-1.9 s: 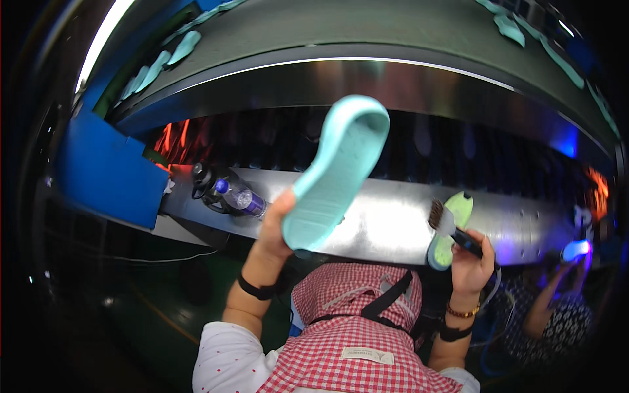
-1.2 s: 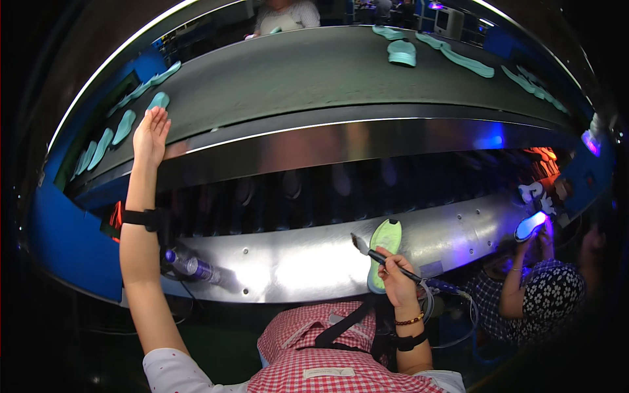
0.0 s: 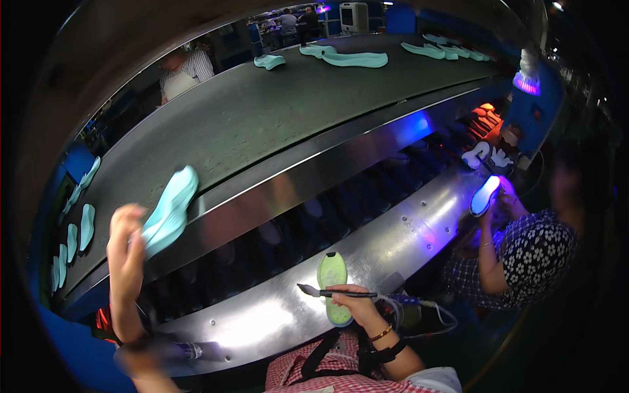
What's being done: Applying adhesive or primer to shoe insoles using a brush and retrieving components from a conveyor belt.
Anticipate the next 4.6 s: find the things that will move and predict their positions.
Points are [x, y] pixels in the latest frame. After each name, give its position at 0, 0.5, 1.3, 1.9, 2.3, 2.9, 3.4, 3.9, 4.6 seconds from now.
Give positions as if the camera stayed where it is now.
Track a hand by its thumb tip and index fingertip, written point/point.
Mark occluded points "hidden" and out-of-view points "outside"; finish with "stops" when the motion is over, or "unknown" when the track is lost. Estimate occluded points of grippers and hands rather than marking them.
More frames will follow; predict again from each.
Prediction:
black-handled glue brush: [334, 293] [325, 292] [267, 313] [260, 336] [276, 364] [285, 359] [267, 346] [283, 375] [286, 352]
turquoise shoe sole: [169, 211] [248, 350] [272, 339] [258, 346] [226, 347] [198, 344] [202, 319] [249, 330] [247, 351]
left hand: [141, 241]/[141, 233] [210, 336]/[255, 325] [238, 333]/[265, 316] [219, 334]/[250, 318] [196, 339]/[228, 320] [169, 348]/[192, 317] [190, 344]/[214, 313] [221, 338]/[244, 327] [220, 352]/[244, 341]
right hand: [335, 296]/[331, 288] [328, 295]/[325, 287] [264, 317]/[262, 311] [260, 344]/[255, 335] [274, 367]/[259, 360] [284, 360]/[271, 355] [276, 347]/[268, 339] [283, 379]/[270, 373] [295, 361]/[281, 359]

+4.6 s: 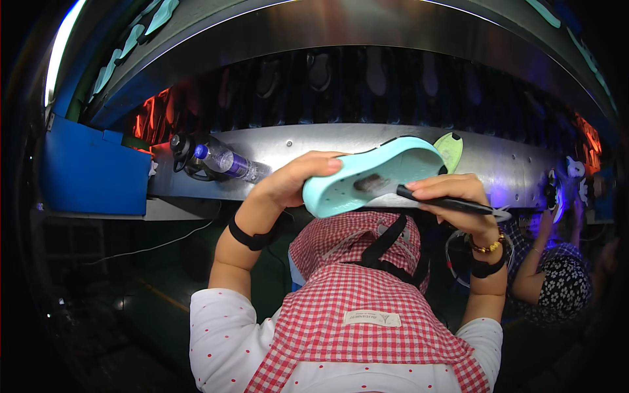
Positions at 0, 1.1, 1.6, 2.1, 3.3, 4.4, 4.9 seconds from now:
black-handled glue brush: [425, 197] [391, 203] [409, 193] [391, 188] [414, 228] [430, 179] [448, 172]
turquoise shoe sole: [374, 177] [341, 171] [323, 144] [346, 120] [390, 170] [371, 153] outside
left hand: [337, 163]/[360, 165] [291, 140]/[358, 126] [268, 131]/[329, 106] [291, 141]/[348, 114] [363, 154]/[385, 155] [341, 151]/[366, 150] [152, 23]/outside
right hand: [424, 215]/[417, 203] [385, 211]/[379, 194] [409, 208]/[404, 189] [404, 189]/[396, 177] [408, 233]/[398, 226] [422, 173]/[423, 160] [455, 177]/[453, 167]

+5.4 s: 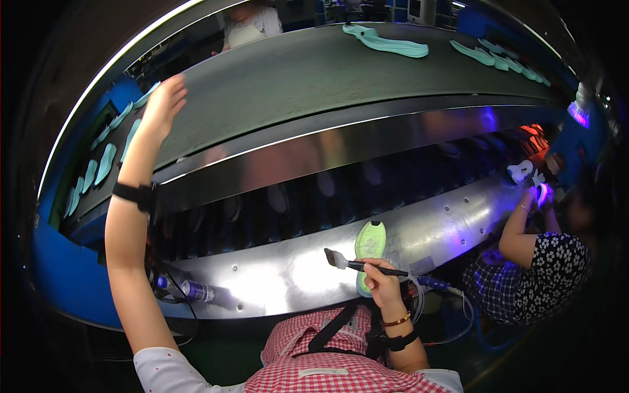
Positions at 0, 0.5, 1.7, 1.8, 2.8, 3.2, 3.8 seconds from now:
black-handled glue brush: [364, 266] [379, 257] [377, 244] [376, 243] [298, 274] [304, 260] [303, 284]
turquoise shoe sole: [395, 46] [403, 46] [202, 170] [206, 173] [290, 278] [292, 279] [244, 263]
left hand: [178, 77]/[181, 79] [385, 66]/[387, 35] [167, 187]/[178, 172] [181, 205]/[191, 188] [260, 269]/[285, 258] [258, 264]/[294, 251] [211, 266]/[247, 238]
right hand: [367, 267]/[364, 262] [381, 258]/[378, 255] [378, 248]/[378, 240] [378, 246]/[378, 237] [293, 279]/[290, 270] [299, 267]/[295, 260] [305, 291]/[297, 282]

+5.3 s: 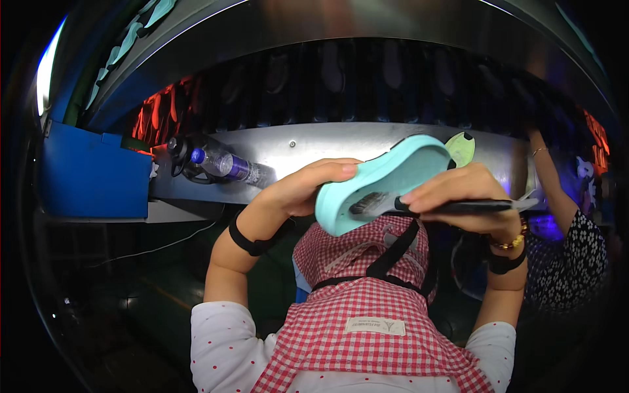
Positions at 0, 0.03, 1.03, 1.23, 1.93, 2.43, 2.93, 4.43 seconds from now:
black-handled glue brush: [430, 206] [427, 208] [394, 234] [407, 186] [400, 220] [395, 214] [400, 208] [423, 207]
turquoise shoe sole: [383, 183] [382, 184] [333, 167] [343, 172] [314, 138] [329, 116] [342, 102] [357, 163]
left hand: [360, 169]/[376, 175] [357, 171]/[375, 175] [283, 145]/[343, 128] [281, 146]/[348, 123] [256, 129]/[317, 94] [288, 141]/[341, 115] [283, 128]/[333, 103] [335, 156]/[353, 154]
right hand: [428, 219]/[420, 208] [428, 223]/[419, 212] [386, 234]/[383, 222] [394, 202]/[390, 185] [403, 228]/[395, 211] [394, 216]/[389, 199] [400, 207]/[396, 190] [423, 219]/[410, 206]

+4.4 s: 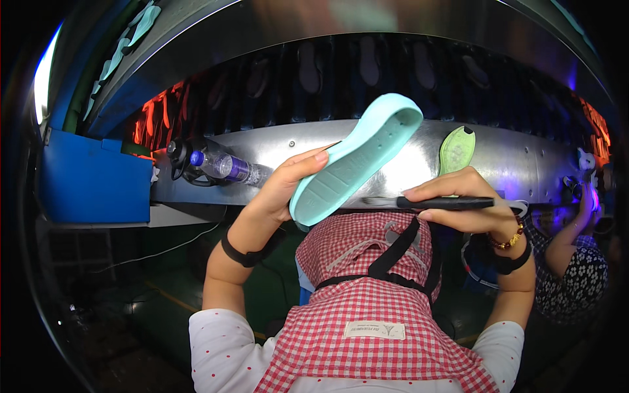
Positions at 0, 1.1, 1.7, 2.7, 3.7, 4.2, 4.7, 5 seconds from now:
black-handled glue brush: [425, 203] [390, 154] [465, 185] [460, 173] [465, 176] [472, 161] [478, 172] [478, 172]
turquoise shoe sole: [356, 160] [353, 156] [271, 97] hidden hidden hidden hidden hidden
left hand: [332, 154]/[352, 151] [338, 155]/[360, 145] [218, 128]/[264, 100] [157, 6]/outside outside [340, 136]/[334, 107] [384, 179]/[377, 148] [391, 186]/[385, 151]
right hand: [426, 216]/[412, 203] [366, 173]/[376, 144] [487, 190]/[453, 181] [478, 173]/[457, 165] [475, 176]/[462, 167] [475, 171]/[467, 164] [427, 174]/[420, 168] [406, 182]/[405, 176]

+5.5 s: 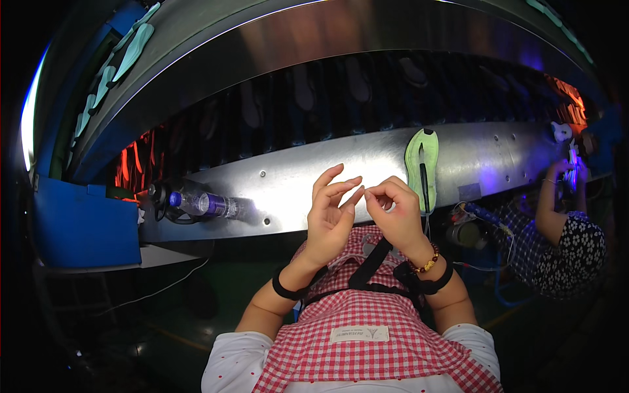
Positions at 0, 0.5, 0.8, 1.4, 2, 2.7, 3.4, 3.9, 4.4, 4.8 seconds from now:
left hand: [356, 208]/[352, 184] [351, 199]/[335, 168] [353, 201]/[336, 170] [357, 205]/[348, 185] [357, 201]/[342, 175] [360, 202]/[346, 180] [361, 202]/[344, 178] [359, 201]/[343, 178] [364, 204]/[347, 181] [355, 198]/[338, 172]

